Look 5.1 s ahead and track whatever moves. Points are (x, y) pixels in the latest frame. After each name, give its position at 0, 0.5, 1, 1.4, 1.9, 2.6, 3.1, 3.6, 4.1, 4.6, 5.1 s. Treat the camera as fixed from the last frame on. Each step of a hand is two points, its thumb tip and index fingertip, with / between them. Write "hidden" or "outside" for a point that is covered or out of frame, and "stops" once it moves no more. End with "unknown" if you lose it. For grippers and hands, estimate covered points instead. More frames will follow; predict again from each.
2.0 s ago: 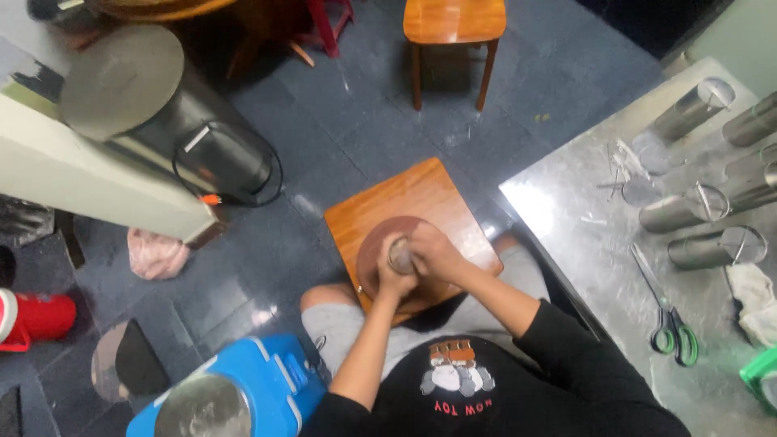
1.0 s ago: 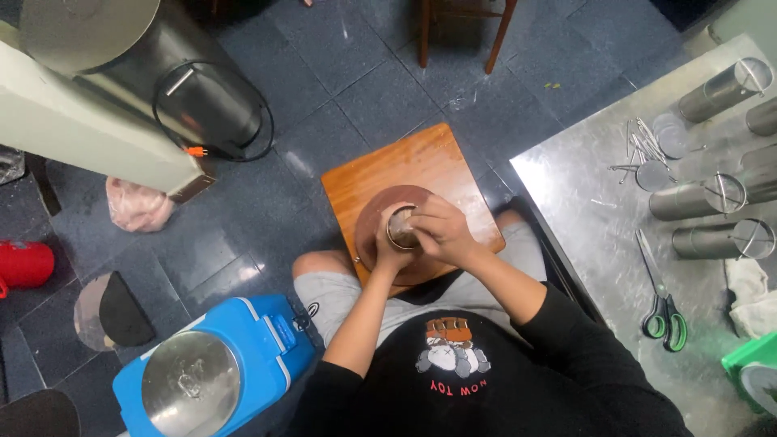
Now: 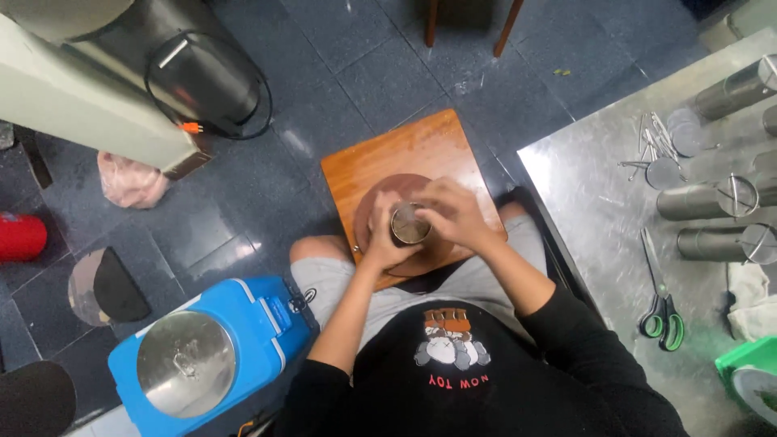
steel cylinder mold with meat filling: (409, 223) (413, 221) (413, 221) (421, 225) (420, 219) (418, 217) (425, 213) (423, 213) (418, 213) (418, 213) (411, 216)
left hand: (421, 246)/(397, 196) (423, 219)/(414, 217) (420, 212)/(410, 215) (425, 217)/(420, 223) (414, 212)/(416, 218) (421, 214)/(415, 215) (427, 208)/(424, 211) (425, 211)/(413, 190) (409, 209)/(411, 218) (419, 208)/(418, 216) (412, 211)/(409, 214)
right hand: (415, 207)/(415, 193) (422, 234)/(426, 206) (422, 251)/(397, 194) (422, 257)/(417, 201) (414, 241)/(432, 203) (418, 238)/(413, 195) (419, 242)/(423, 192) (412, 235)/(426, 194) (413, 217)/(434, 196) (411, 233)/(424, 202) (423, 242)/(424, 196)

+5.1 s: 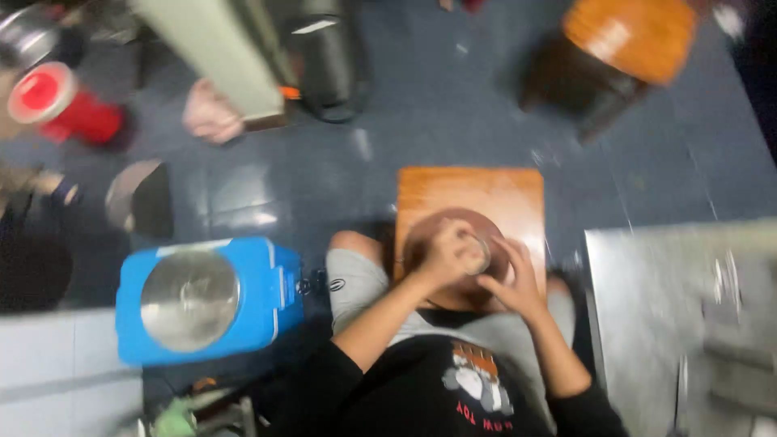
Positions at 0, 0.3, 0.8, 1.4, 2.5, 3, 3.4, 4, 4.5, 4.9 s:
round metal disc lid: hidden (730, 317) (730, 317) (730, 317) (730, 317) (730, 317) (730, 317) (730, 317) (681, 303) (634, 289)
left hand: (477, 249)/(473, 250) (480, 249)/(479, 253) (481, 249)/(475, 246) (479, 244)/(473, 239) (478, 246)/(479, 243) (471, 262)/(472, 250) (472, 261)/(483, 255) (466, 278)/(485, 256) (460, 265)/(482, 257) (464, 270)/(484, 263)
right hand: (474, 282)/(493, 240) (482, 257)/(490, 238) (479, 244)/(486, 241) (469, 255)/(483, 241) (479, 255)/(486, 245) (478, 261)/(477, 252) (477, 257)/(476, 250) (539, 249)/(544, 232) (703, 305)/(736, 296) (716, 302)/(747, 299)

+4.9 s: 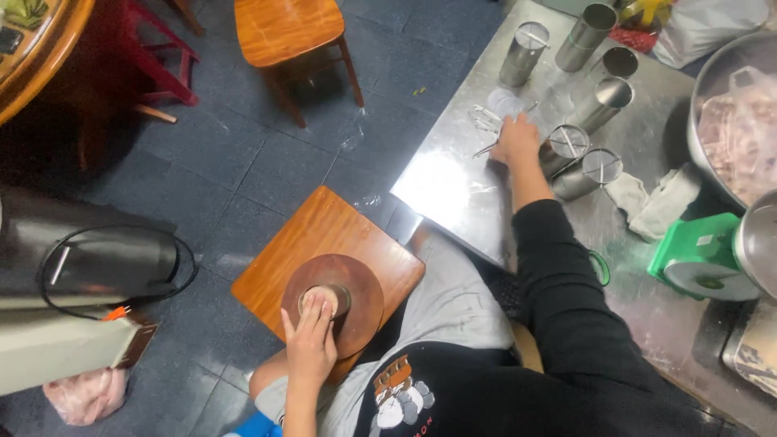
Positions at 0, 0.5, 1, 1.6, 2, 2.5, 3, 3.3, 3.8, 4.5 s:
steel cylinder mold with meat filling: (324, 301) (320, 303) (309, 309) (321, 302) stops
round metal disc lid: (425, 213) (354, 271) (308, 308) (317, 303) stops
long metal nail: hidden hidden hidden hidden hidden hidden (332, 267) (327, 270) (318, 287) (321, 291)
left hand: (328, 323)/(332, 303) (336, 316)/(332, 304) (294, 324)/(288, 319) (321, 313)/(309, 296) (324, 310)/(313, 294) (322, 309)/(317, 296) (324, 306)/(318, 293) (320, 306)/(316, 299) (319, 308)/(317, 296) (330, 316)/(319, 285)
right hand: (496, 144)/(508, 123) (348, 292)/(322, 256) (323, 322)/(309, 308) (385, 221)/(385, 209) (498, 153)/(500, 150) (523, 179)/(530, 173) (347, 256)/(346, 257) (340, 257)/(340, 256) (319, 274)/(319, 271) (322, 283)/(318, 276)

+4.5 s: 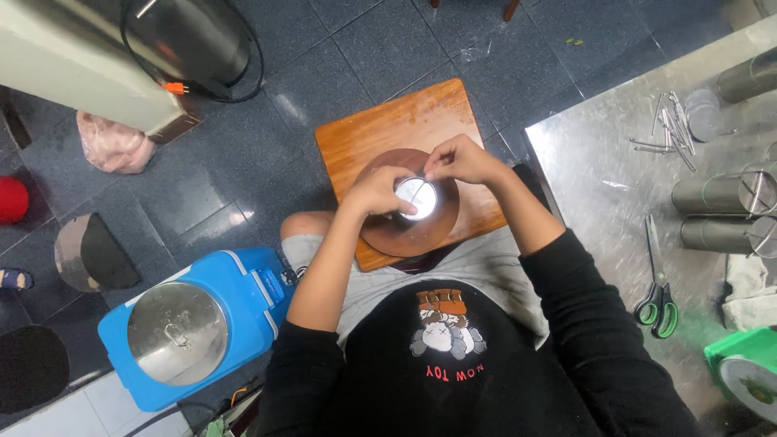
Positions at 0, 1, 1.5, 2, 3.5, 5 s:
steel cylinder mold with meat filling: (415, 199) (410, 207) (420, 206) (413, 197) (431, 193) (431, 195)
round metal disc lid: (415, 199) (409, 207) (420, 206) (413, 197) (431, 193) (431, 195)
long metal nail: (649, 144) (649, 144) hidden hidden (470, 202) (438, 197)
left hand: (418, 219)/(419, 184) (407, 214)/(399, 167) (429, 227)/(428, 176) (423, 220)/(422, 174) (426, 220)/(446, 200) (436, 185)/(420, 168)
right hand: (423, 183)/(423, 175) (429, 148)/(444, 174) (621, 137)/(619, 137) (632, 136)/(630, 130) (498, 201)/(502, 195) (453, 200)/(453, 192)

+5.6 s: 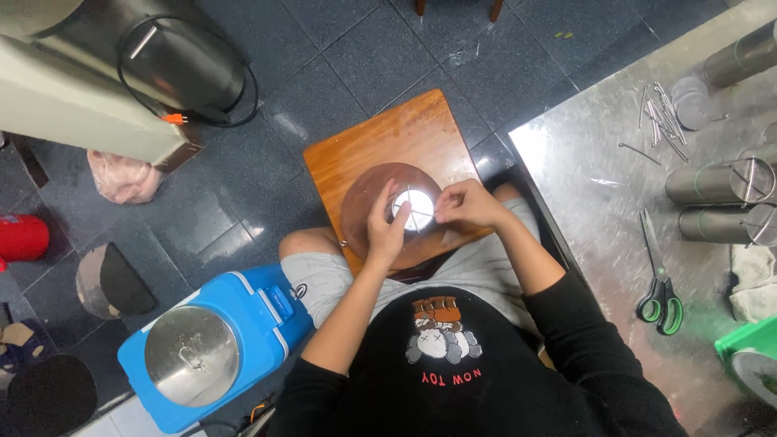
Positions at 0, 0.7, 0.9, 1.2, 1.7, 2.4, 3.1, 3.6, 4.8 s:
left hand: (409, 203)/(391, 179) (412, 213)/(397, 188) (415, 213)/(402, 189) (414, 217)/(403, 189) (427, 220)/(414, 181) (423, 221)/(416, 190) (431, 214)/(418, 184) (431, 215)/(419, 183) (431, 220)/(423, 191)
right hand: (437, 223)/(434, 206) (437, 219)/(435, 214) (435, 219)/(438, 217) (434, 223)/(449, 226) (435, 220)/(450, 222) (435, 222)/(444, 224) (434, 218)/(445, 216) (436, 207)/(444, 222) (434, 214)/(432, 226)

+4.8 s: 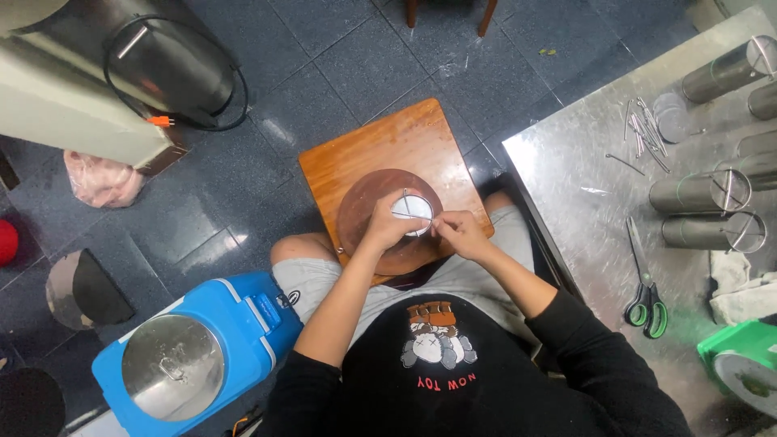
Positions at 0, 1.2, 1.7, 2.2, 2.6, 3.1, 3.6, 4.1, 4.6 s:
left hand: (429, 225)/(421, 196) (416, 232)/(401, 189) (417, 231)/(403, 192) (413, 237)/(404, 204) (415, 233)/(409, 207) (412, 229)/(405, 202) (407, 228)/(400, 204) (407, 228)/(404, 204) (386, 230)/(387, 218)
right hand: (432, 220)/(430, 232) (426, 212)/(418, 203) (434, 210)/(420, 198) (428, 213)/(421, 203) (419, 203)/(416, 198) (422, 208)/(418, 200) (421, 206)/(419, 195) (418, 202)/(417, 194) (446, 230)/(442, 219)

